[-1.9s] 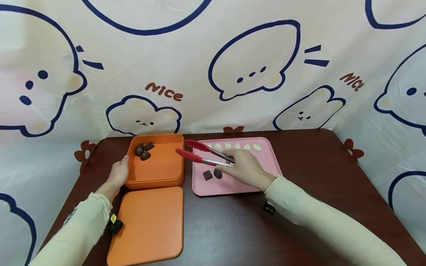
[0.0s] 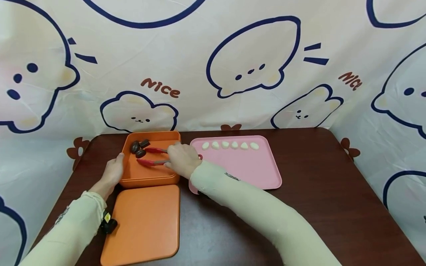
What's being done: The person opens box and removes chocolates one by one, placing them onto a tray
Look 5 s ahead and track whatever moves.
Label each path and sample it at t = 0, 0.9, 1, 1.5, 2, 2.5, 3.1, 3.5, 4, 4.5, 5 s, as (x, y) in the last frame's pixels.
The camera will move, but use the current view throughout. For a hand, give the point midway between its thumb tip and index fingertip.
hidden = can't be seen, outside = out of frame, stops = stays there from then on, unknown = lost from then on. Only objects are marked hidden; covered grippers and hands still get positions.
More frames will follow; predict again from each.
red-tipped metal tongs: (162, 157) (162, 157) (163, 157) (167, 159) (172, 159) (182, 161) (194, 162) (212, 165) (228, 169) (241, 173) (251, 177)
oval dark chocolate: (140, 154) (141, 154) (141, 154) (140, 154) (146, 153) (155, 154) (167, 155) (184, 156) (201, 160) (214, 163) (224, 167)
right hand: (165, 163) (164, 164) (165, 164) (169, 164) (178, 165) (188, 166) (203, 172) (219, 173) (235, 177) (249, 180) (258, 184)

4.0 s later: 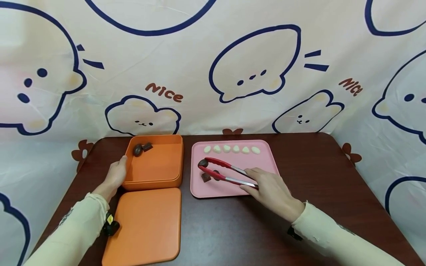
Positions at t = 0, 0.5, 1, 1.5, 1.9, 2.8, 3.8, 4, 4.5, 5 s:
red-tipped metal tongs: (230, 172) (242, 176) (252, 180) (255, 184) (254, 178) (187, 162) (166, 151) (164, 151) (167, 150) (172, 152)
oval dark chocolate: (203, 163) (216, 166) (226, 171) (229, 176) stops
right hand: (237, 180) (250, 183) (259, 187) (261, 192) (260, 186) (194, 169) (164, 157) (163, 158) (166, 157) (179, 161)

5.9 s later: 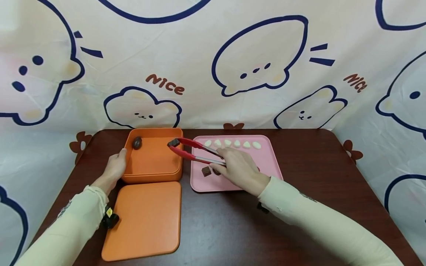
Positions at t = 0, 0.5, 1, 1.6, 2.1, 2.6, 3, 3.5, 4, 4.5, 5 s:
red-tipped metal tongs: (199, 151) (217, 158) (233, 164) (250, 171) (265, 176) (269, 180) (272, 180) (268, 175) (261, 171) (245, 165) (230, 162)
rectangular dark chocolate: (174, 143) (191, 146) (208, 151) (225, 156) (239, 161) (242, 168) stops
right hand: (210, 165) (226, 171) (241, 176) (259, 180) (274, 183) (278, 187) (280, 188) (276, 184) (269, 178) (252, 174) (236, 172)

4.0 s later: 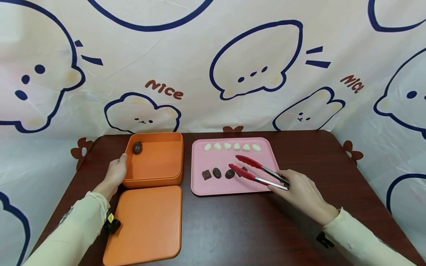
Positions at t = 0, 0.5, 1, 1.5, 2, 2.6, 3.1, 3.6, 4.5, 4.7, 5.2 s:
red-tipped metal tongs: (260, 173) (244, 167) (230, 165) (212, 162) (190, 160) (171, 154) (165, 154) (158, 151) (163, 152) (165, 153) (172, 157)
oval dark chocolate: (137, 149) (137, 149) (137, 149) (137, 149) (137, 149) (137, 149) (137, 149) (138, 148) (140, 147) (142, 147) (147, 151)
right hand: (268, 180) (251, 176) (236, 175) (220, 173) (199, 170) (177, 160) (168, 159) (160, 155) (168, 161) (171, 161) (178, 164)

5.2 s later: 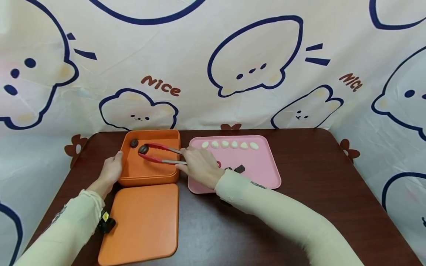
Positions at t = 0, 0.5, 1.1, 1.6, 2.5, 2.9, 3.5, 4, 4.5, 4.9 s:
red-tipped metal tongs: (169, 155) (185, 157) (206, 160) (225, 163) (250, 169) (268, 173) (278, 178) (280, 176) (278, 172) (276, 170)
oval dark chocolate: (143, 149) (158, 149) (179, 150) (200, 152) (226, 159) (244, 162) (252, 169) (252, 166) (249, 163) (251, 168)
right hand: (175, 162) (193, 166) (213, 171) (231, 174) (258, 178) (276, 181) (285, 186) (287, 183) (284, 180) (282, 176)

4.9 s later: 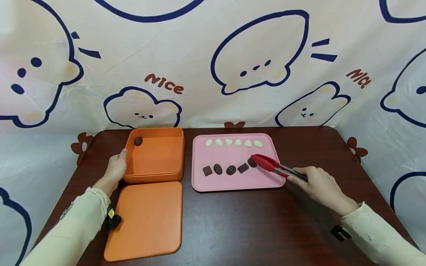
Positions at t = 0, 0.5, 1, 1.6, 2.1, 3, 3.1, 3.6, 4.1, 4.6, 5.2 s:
red-tipped metal tongs: (280, 168) (279, 166) (259, 158) (226, 151) (207, 147) (173, 147) (170, 149) (163, 149) (157, 145) (157, 143) (159, 146)
right hand: (286, 175) (286, 172) (265, 166) (231, 158) (212, 155) (179, 155) (176, 156) (165, 154) (159, 151) (160, 149) (162, 152)

